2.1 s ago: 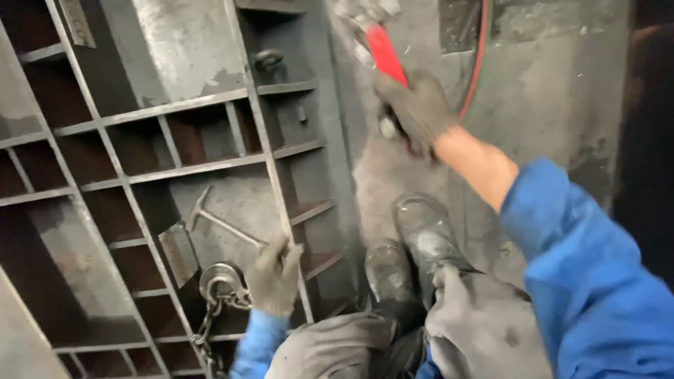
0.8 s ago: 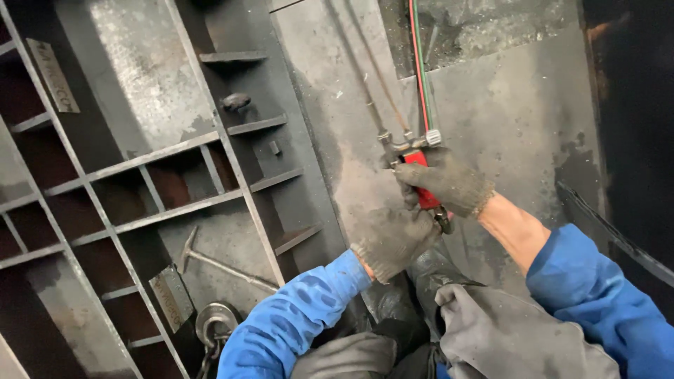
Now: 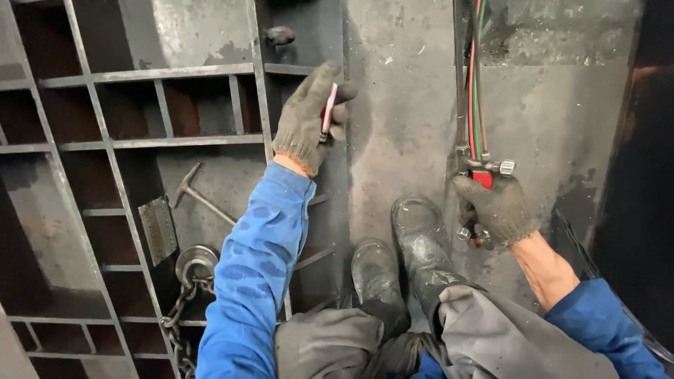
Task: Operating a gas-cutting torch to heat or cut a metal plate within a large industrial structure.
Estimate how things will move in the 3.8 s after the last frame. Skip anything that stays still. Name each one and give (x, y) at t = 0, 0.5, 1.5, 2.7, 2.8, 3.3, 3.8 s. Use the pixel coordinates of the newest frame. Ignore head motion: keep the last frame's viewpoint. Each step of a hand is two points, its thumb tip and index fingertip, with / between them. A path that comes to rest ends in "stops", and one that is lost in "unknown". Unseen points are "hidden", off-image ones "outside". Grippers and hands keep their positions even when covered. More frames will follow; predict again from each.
red-handled gas cutting torch with hoses: (480, 177) (461, 170) (477, 188) (455, 192) (452, 195) (462, 152) (438, 122)
small red lighter: (329, 109) (409, 139) (344, 97) (334, 55) (331, 50) (412, 182) (419, 176)
left hand: (332, 76)/(335, 66) (396, 114)/(391, 99) (344, 87)/(360, 79) (355, 51)/(352, 70) (352, 46)/(350, 63) (431, 186)/(419, 194) (441, 182)/(428, 187)
right hand: (459, 180)/(462, 189) (441, 175)/(444, 175) (450, 195)/(443, 189) (431, 197)/(429, 199) (430, 199)/(426, 196) (436, 156)/(438, 160) (412, 129)/(420, 135)

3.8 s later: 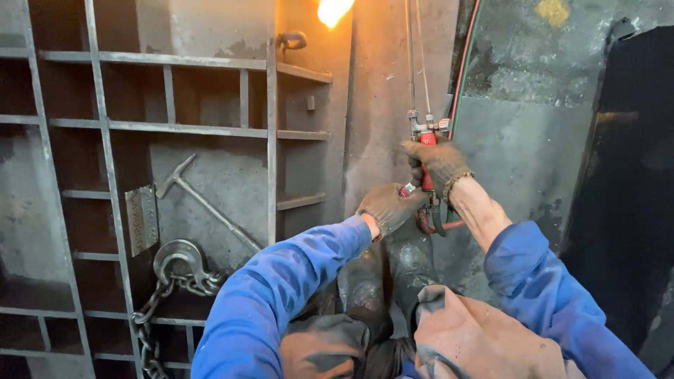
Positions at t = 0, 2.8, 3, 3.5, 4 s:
red-handled gas cutting torch with hoses: (428, 141) (514, 138) (492, 161) (537, 160) (486, 109)
left hand: (427, 197)/(415, 202) outside outside/(277, 326) (590, 187)/(619, 128) (515, 67)/(541, 40)
right hand: (404, 145)/(411, 152) (492, 138)/(489, 141) (472, 160)/(471, 169) (512, 162)/(511, 140) (463, 144)/(458, 131)

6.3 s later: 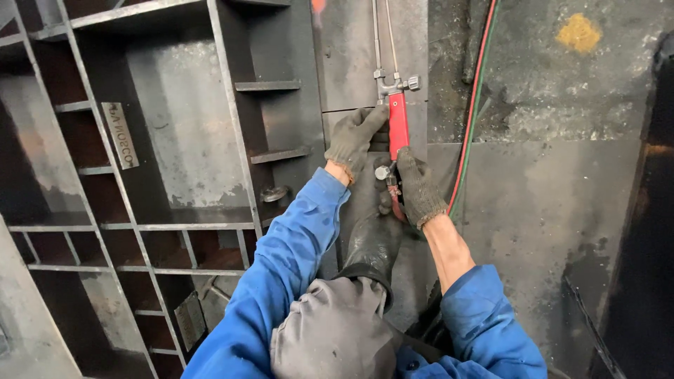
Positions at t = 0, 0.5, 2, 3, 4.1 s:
red-handled gas cutting torch with hoses: (397, 109) (395, 101) (394, 121) (393, 125) (392, 126)
left hand: (385, 109)/(387, 117) (374, 104)/(385, 105) (408, 82)/(398, 56) stops
right hand: (404, 149)/(393, 170) (400, 139)/(393, 160) (391, 135)/(381, 160) (387, 138)/(381, 165) (387, 141)/(380, 166)

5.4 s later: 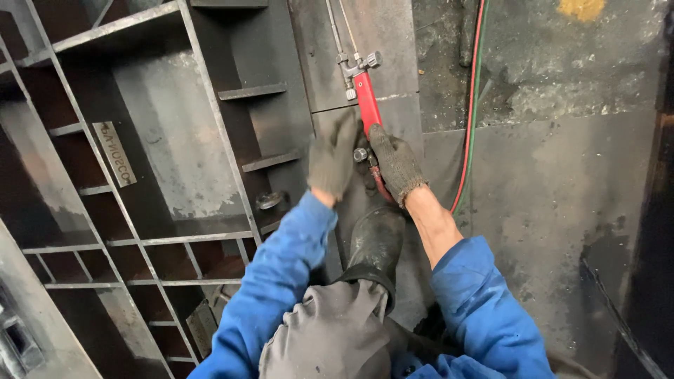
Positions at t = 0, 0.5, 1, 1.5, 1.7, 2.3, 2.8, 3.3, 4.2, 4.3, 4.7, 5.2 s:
red-handled gas cutting torch with hoses: (364, 91) (362, 90) (364, 91) (363, 90) (364, 91) (363, 89) (362, 89) (363, 88) (369, 108) stops
left hand: (351, 120)/(345, 106) (367, 159)/(360, 138) (368, 160)/(358, 141) (356, 139)/(353, 130) (357, 99)/(357, 106) (348, 95)/(357, 94) (341, 97)/(362, 98) (343, 95)/(344, 91) (379, 69)/(370, 35) stops

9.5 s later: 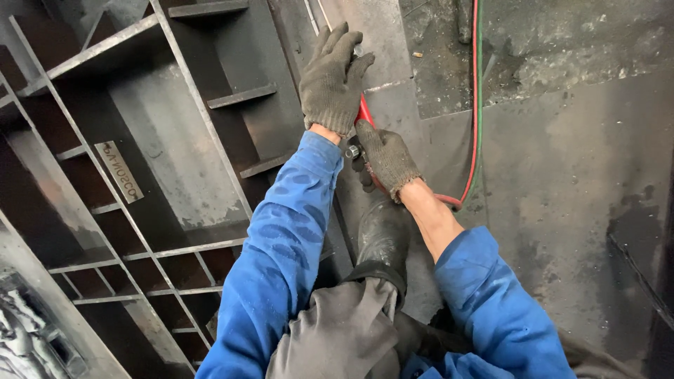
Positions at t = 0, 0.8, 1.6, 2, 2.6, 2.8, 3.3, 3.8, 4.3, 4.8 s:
red-handled gas cutting torch with hoses: (363, 103) (362, 103) (353, 85) stops
left hand: (373, 59)/(358, 38) (371, 60)/(359, 37) (343, 92)/(343, 81) (338, 91)/(335, 72) (332, 93)/(340, 74) (332, 94)/(341, 75) (333, 94)/(341, 73) (332, 93)/(341, 75) (363, 155)/(353, 134) (363, 156)/(354, 135)

